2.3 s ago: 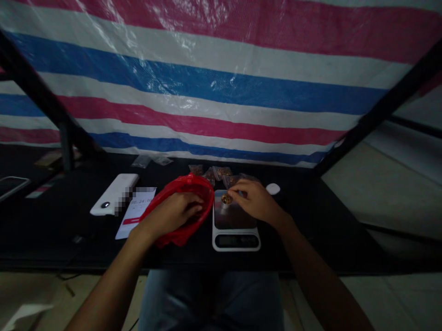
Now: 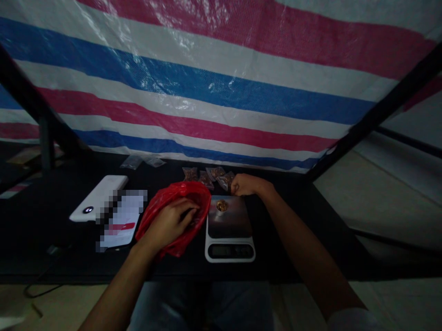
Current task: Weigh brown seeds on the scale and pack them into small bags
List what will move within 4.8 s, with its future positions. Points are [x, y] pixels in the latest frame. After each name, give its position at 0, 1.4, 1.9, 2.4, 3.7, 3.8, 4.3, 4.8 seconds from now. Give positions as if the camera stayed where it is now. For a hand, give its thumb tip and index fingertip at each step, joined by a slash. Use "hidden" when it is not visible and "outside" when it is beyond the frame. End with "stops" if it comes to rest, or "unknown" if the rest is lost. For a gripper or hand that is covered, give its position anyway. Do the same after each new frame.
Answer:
small clear plastic cup: [221, 208] [221, 208] [221, 208] [221, 208] [224, 196] [226, 195] [223, 190] [223, 186]
small clear zip bag: [244, 183] [244, 183] [244, 183] [244, 176] [212, 196] [214, 196] [214, 192] [215, 192]
left hand: [195, 210]/[200, 210] [195, 210]/[200, 212] [193, 210]/[199, 210] [210, 200]/[215, 197] [217, 207]/[219, 196] [219, 206]/[219, 196] [224, 201]/[223, 191] [226, 201]/[222, 191]
right hand: [239, 195]/[232, 198] [223, 207]/[218, 214] [244, 176]/[242, 166] [241, 176]/[244, 166] [227, 203]/[221, 192] [226, 203]/[220, 192] [224, 199]/[221, 183] [229, 194]/[225, 183]

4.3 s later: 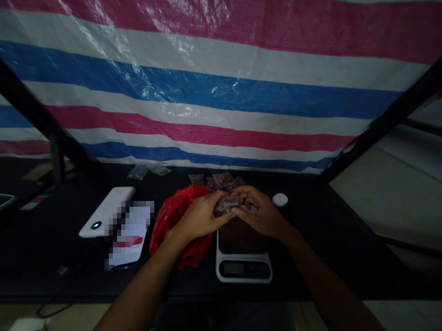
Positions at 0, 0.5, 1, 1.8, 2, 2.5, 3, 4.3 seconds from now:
small clear plastic cup: [233, 202] [234, 200] [236, 200] [235, 218] [236, 217] [243, 223] stops
small clear zip bag: [224, 206] [226, 206] [227, 209] [218, 195] [222, 198] [225, 199] [234, 200] [235, 208]
left hand: [235, 212]/[232, 200] [237, 212]/[232, 201] [238, 214]/[230, 201] [226, 199]/[215, 189] [229, 205]/[219, 188] [234, 211]/[220, 185] [226, 192]/[226, 194] [231, 198]/[233, 200]
right hand: [234, 210]/[231, 193] [240, 205]/[235, 193] [242, 206]/[234, 192] [239, 228]/[233, 213] [235, 220]/[233, 207] [235, 203]/[232, 206] [243, 194]/[241, 197] [240, 199]/[239, 203]

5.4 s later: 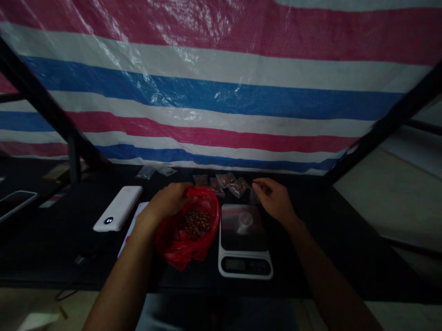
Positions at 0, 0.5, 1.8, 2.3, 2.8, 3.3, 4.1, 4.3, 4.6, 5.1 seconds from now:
small clear zip bag: [258, 192] [259, 194] [258, 192] [268, 187] [234, 243] [216, 260] [199, 273] [198, 267] [202, 253] [189, 229]
red plastic bag of seeds: [189, 226] [189, 217] [187, 230] stops
left hand: [193, 197]/[194, 191] [187, 193]/[184, 172] [202, 230]/[207, 236] [221, 216]/[222, 217] [231, 242]/[229, 247] [212, 253]/[211, 258] [211, 292]/[200, 250] [215, 283]/[203, 232] [218, 260]/[212, 226] [187, 236]/[190, 216]
right hand: [254, 186]/[252, 183] [252, 189]/[248, 186] [253, 195]/[252, 188] [261, 189]/[258, 186] [231, 241]/[222, 232] [221, 257]/[207, 240] [218, 259]/[220, 276] [212, 256]/[212, 272] [217, 242]/[216, 253] [283, 243]/[278, 245]

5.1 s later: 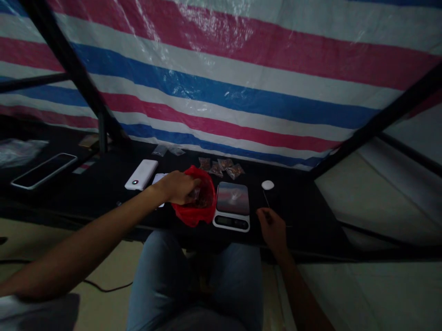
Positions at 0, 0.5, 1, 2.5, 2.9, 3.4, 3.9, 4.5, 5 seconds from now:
small clear zip bag: [195, 192] [195, 188] [206, 176] [254, 180] stops
small clear zip bag: [235, 171] [235, 171] [235, 171] [230, 182] [225, 216] [222, 217] [203, 195] [193, 186] [192, 183]
left hand: [193, 197]/[196, 186] [190, 196]/[198, 187] [209, 187]/[214, 175] [238, 182]/[231, 176] [231, 217]/[230, 211] [218, 227]/[221, 207] [214, 199]/[214, 189] [193, 191]/[194, 183] [193, 189]/[194, 181]
right hand: [259, 209]/[257, 212] [258, 213]/[255, 216] [258, 213]/[254, 216] [261, 210]/[256, 218] [227, 218]/[225, 229] [230, 220]/[233, 233] [253, 204]/[247, 220] [256, 211]/[254, 222] [255, 212]/[252, 223]

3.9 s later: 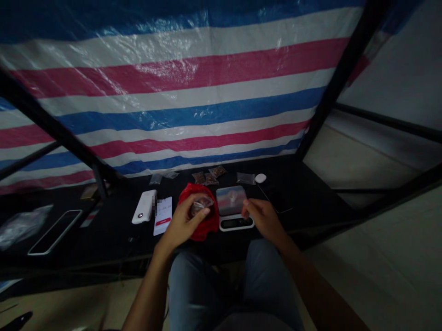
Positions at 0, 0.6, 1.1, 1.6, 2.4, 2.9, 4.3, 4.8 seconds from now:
small clear zip bag: [200, 207] [193, 202] [191, 200] [199, 189] [231, 179] stops
small clear zip bag: [218, 171] [218, 171] [218, 171] [218, 171] [220, 169] [220, 170] [229, 224] [225, 221]
left hand: [208, 207]/[208, 198] [192, 207]/[192, 199] [191, 205]/[191, 197] [203, 199]/[203, 188] [215, 173]/[218, 172] [218, 176]/[217, 177] [223, 228]/[215, 230] [229, 226]/[229, 215]
right hand: [244, 201]/[244, 216] [253, 205]/[255, 216] [252, 207]/[254, 217] [252, 207]/[254, 217] [254, 202]/[256, 213] [255, 202]/[256, 213] [239, 226]/[243, 237] [241, 218]/[241, 235]

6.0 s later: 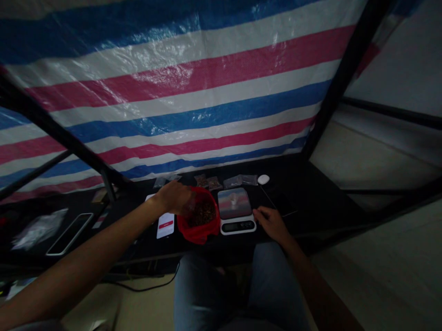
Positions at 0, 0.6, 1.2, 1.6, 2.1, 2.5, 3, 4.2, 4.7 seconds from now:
small clear zip bag: [190, 203] [200, 192] [197, 196] [194, 199] [225, 172] stops
small clear zip bag: [213, 183] [213, 183] [213, 183] [213, 183] [215, 183] [216, 183] [207, 177] [224, 232] [223, 229]
left hand: [189, 209]/[190, 199] [200, 201]/[205, 188] unknown
right hand: [253, 210]/[257, 221] [253, 210]/[256, 221] [254, 209]/[256, 220] [255, 209]/[257, 220] [255, 207]/[257, 219] [254, 206]/[257, 218] [257, 208]/[260, 221] [224, 230]/[230, 242] [233, 232]/[236, 240]

